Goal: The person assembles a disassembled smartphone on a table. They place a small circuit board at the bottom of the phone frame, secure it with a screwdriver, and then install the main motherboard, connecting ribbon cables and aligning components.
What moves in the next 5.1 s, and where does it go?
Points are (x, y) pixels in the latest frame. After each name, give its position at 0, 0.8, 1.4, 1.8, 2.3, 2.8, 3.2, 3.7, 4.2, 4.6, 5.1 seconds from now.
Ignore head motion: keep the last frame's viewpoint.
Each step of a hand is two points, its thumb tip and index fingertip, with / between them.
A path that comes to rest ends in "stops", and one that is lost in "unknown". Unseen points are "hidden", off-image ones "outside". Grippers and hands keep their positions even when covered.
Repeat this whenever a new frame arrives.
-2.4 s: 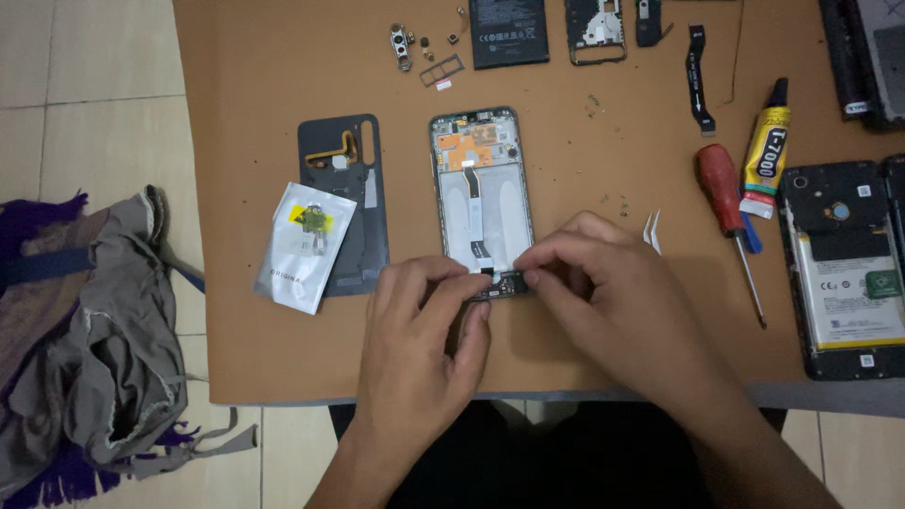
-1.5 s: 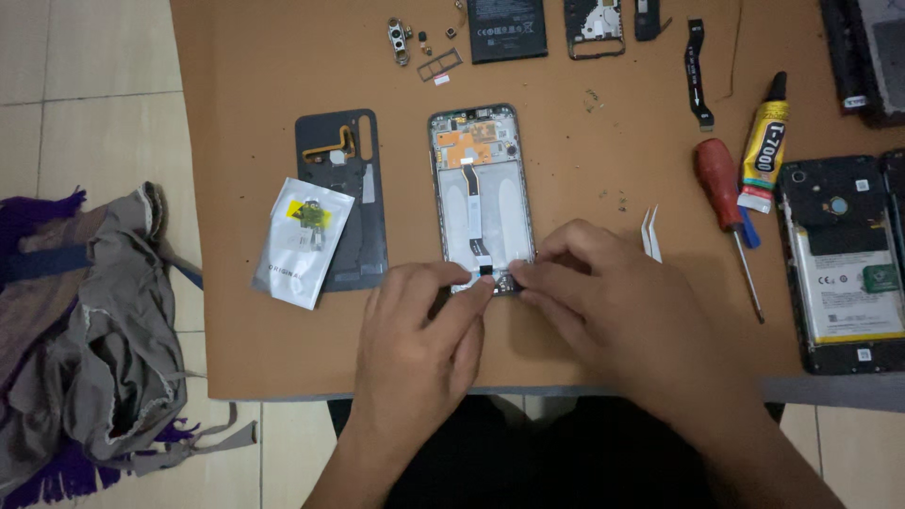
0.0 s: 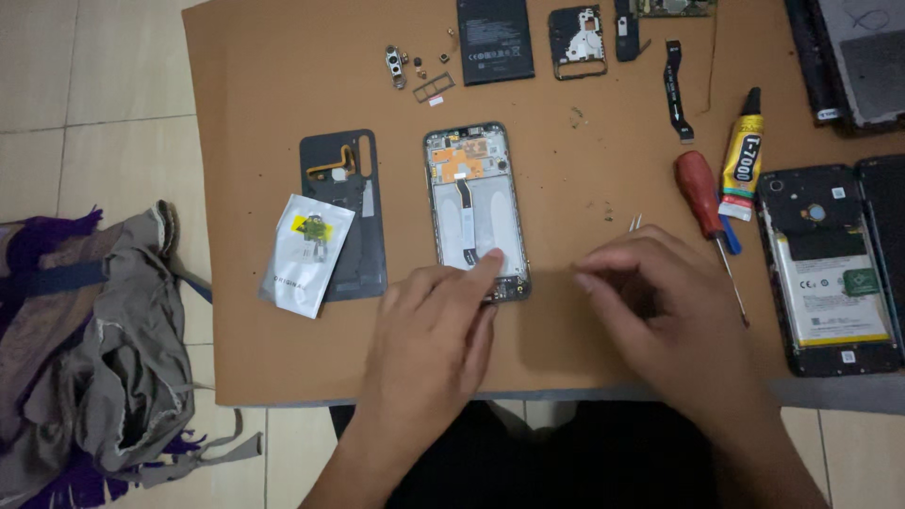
small black circuit board: (505, 288) (505, 288) (491, 294) (487, 300) (483, 303) (482, 301) (482, 299) (492, 294) (495, 293) (502, 290) (507, 292)
left hand: (489, 313)/(496, 256) (480, 324)/(441, 244) (470, 319)/(448, 251) (469, 317)/(456, 256) (471, 318)/(460, 261) (471, 319)/(459, 264) (474, 316)/(465, 267) (471, 319)/(470, 281) (470, 327)/(480, 297) (474, 328)/(484, 294) (479, 318)/(476, 288)
right hand: (586, 283)/(587, 267) (574, 287)/(578, 268) (524, 342)/(481, 297) (518, 323)/(493, 295) (505, 326)/(488, 294) (500, 318)/(488, 292) (514, 324)/(499, 300) (517, 314)/(517, 266) (526, 310)/(522, 276) (540, 309)/(528, 278) (714, 183)/(728, 165)

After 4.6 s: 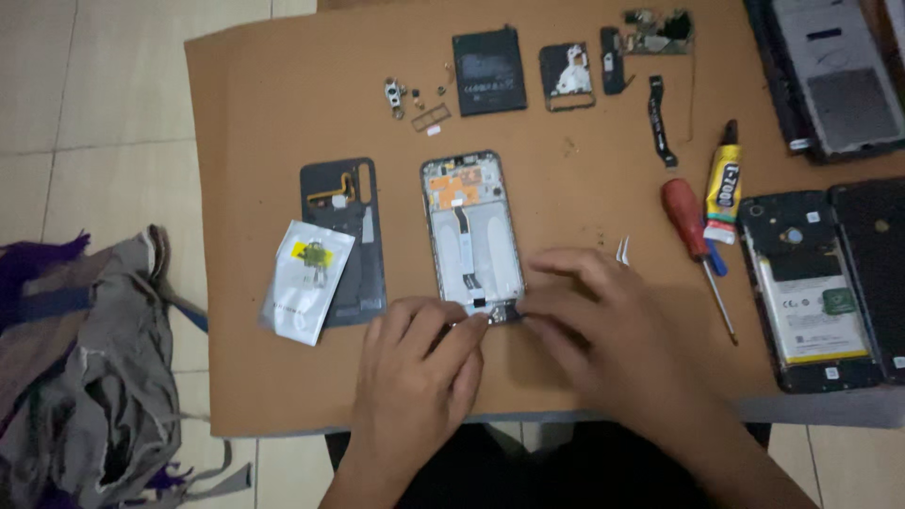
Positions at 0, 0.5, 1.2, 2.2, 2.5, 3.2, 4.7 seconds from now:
red-handled screwdriver: (696, 249) (696, 249) (696, 249) (662, 244) (696, 233) (769, 245) (637, 267)
left hand: (471, 350)/(481, 317) (476, 340)/(473, 312) (465, 336)/(456, 310) (538, 222)/(541, 208) (547, 210)/(559, 196) (533, 264)/(532, 251) (465, 309)/(458, 290)
right hand: (535, 330)/(523, 301) (691, 212)/(703, 195) (580, 309)/(579, 293) (645, 235)/(654, 205) (672, 236)/(682, 194) (849, 239)/(843, 220) (683, 260)/(694, 238)

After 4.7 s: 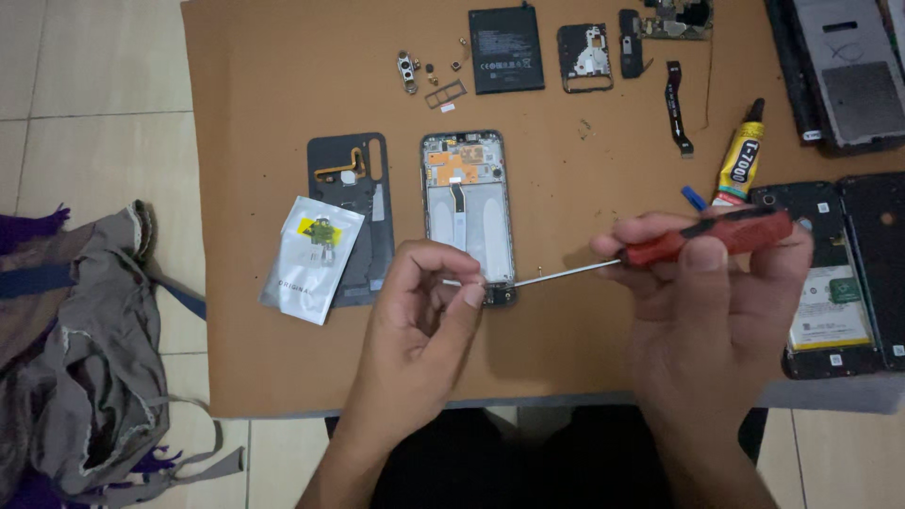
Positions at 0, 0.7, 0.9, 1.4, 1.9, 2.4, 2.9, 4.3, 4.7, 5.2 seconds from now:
red-handled screwdriver: (658, 253) (645, 253) (645, 255) (648, 242) (695, 233) (723, 238) (715, 252) (689, 268) (675, 267) (611, 264)
left hand: (476, 292)/(469, 272) (486, 295)/(479, 274) (487, 293)/(479, 275) (487, 297)/(489, 272) (550, 308)/(570, 245) (572, 295)/(573, 249) (550, 287)/(547, 244) (526, 293)/(528, 254) (521, 297)/(509, 253) (497, 329)/(492, 295)
right hand: (708, 246)/(718, 224) (690, 243)/(713, 226) (688, 252)/(715, 231) (707, 216)/(698, 203) (764, 220)/(720, 216) (799, 221)/(764, 220) (783, 231)/(787, 232) (713, 261)/(757, 245) (702, 254)/(752, 244) (618, 260)/(677, 227)

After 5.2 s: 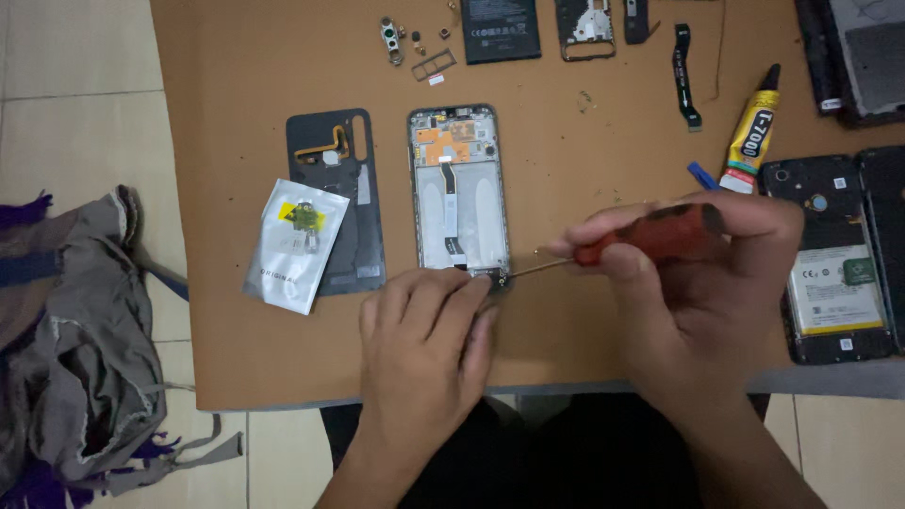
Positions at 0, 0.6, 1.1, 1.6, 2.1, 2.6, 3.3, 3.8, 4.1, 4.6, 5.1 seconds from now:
red-handled screwdriver: (611, 249) (591, 248) (584, 252) (582, 254) (577, 254) (569, 248) (515, 233) (530, 240) (536, 244) (527, 254) (517, 235)
left hand: (489, 316)/(483, 281) (490, 320)/(485, 282) (489, 321)/(483, 283) (489, 321)/(483, 285) (488, 319)/(482, 283) (488, 319)/(482, 283) (486, 314)/(479, 283) (451, 311)/(461, 260) (447, 296)/(447, 248) (418, 297)/(440, 237) (498, 274)/(509, 242)
right hand: (619, 244)/(687, 206) (592, 242)/(661, 212) (584, 246)/(651, 214) (585, 247)/(646, 217) (579, 250)/(643, 215) (559, 252)/(632, 186) (502, 254)/(510, 175) (516, 258)/(518, 227) (504, 230)/(516, 195) (551, 278)/(497, 204) (498, 280)/(491, 177)

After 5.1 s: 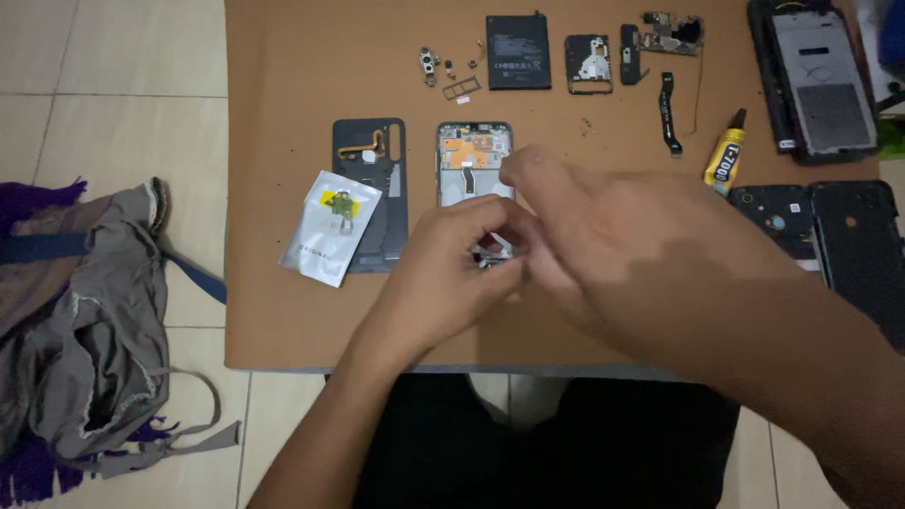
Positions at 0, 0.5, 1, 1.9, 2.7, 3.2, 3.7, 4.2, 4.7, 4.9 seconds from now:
red-handled screwdriver: (544, 226) (538, 220) (529, 223) (556, 231) (552, 242) (550, 246) (555, 241) (636, 220) (622, 274) (603, 281)
left hand: (525, 261)/(535, 235) (536, 256)/(533, 234) (534, 250)/(543, 225) (475, 294)/(475, 271) (469, 296)/(469, 275) (469, 292)/(468, 274) (467, 296)/(474, 274) (479, 296)/(478, 267) stops
right hand: (530, 258)/(529, 175) (532, 246)/(576, 218) (534, 268)/(515, 211) (552, 262)/(528, 214) (554, 267)/(533, 228) (543, 272)/(557, 233) (550, 258)/(564, 229) (644, 234)/(653, 215) (618, 283)/(640, 295) (590, 299)/(618, 307)

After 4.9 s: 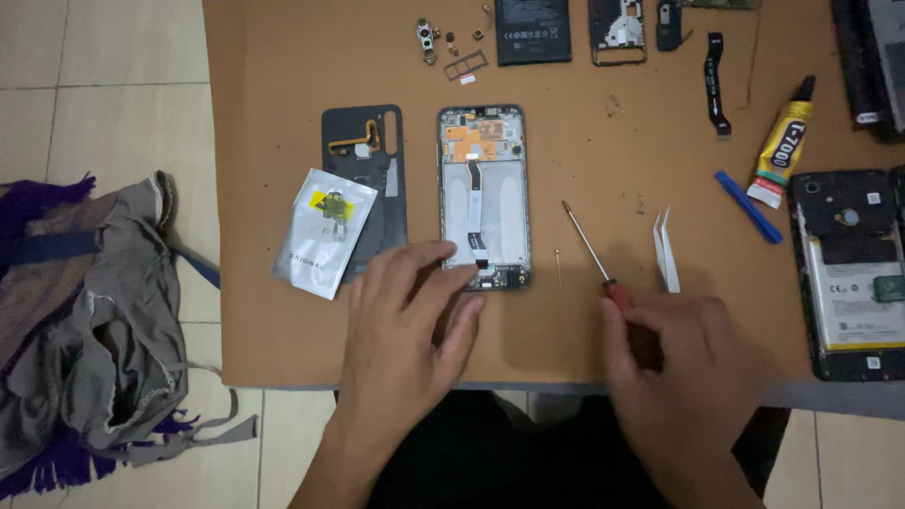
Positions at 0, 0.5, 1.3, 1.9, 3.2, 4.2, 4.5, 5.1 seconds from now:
red-handled screwdriver: (617, 293) (609, 285) (605, 283) (614, 277) (582, 282) stops
black ribbon cable: (714, 85) (714, 85) (714, 85) (714, 85) (709, 89) (542, 251) (489, 208) (595, 143)
left hand: (476, 307)/(468, 273) (477, 307)/(476, 285) (476, 317)/(517, 269) (491, 294)/(484, 244) (458, 205)/(463, 181) (498, 288)/(501, 246) (467, 257)/(458, 221) (441, 243)/(444, 225)
right hand: (603, 307)/(634, 318) (596, 300)/(618, 312) (587, 296)/(607, 292) (599, 285)/(620, 275) (731, 130)/(740, 108) (601, 214)/(599, 193) (506, 299)/(506, 280) (578, 220)/(580, 224)

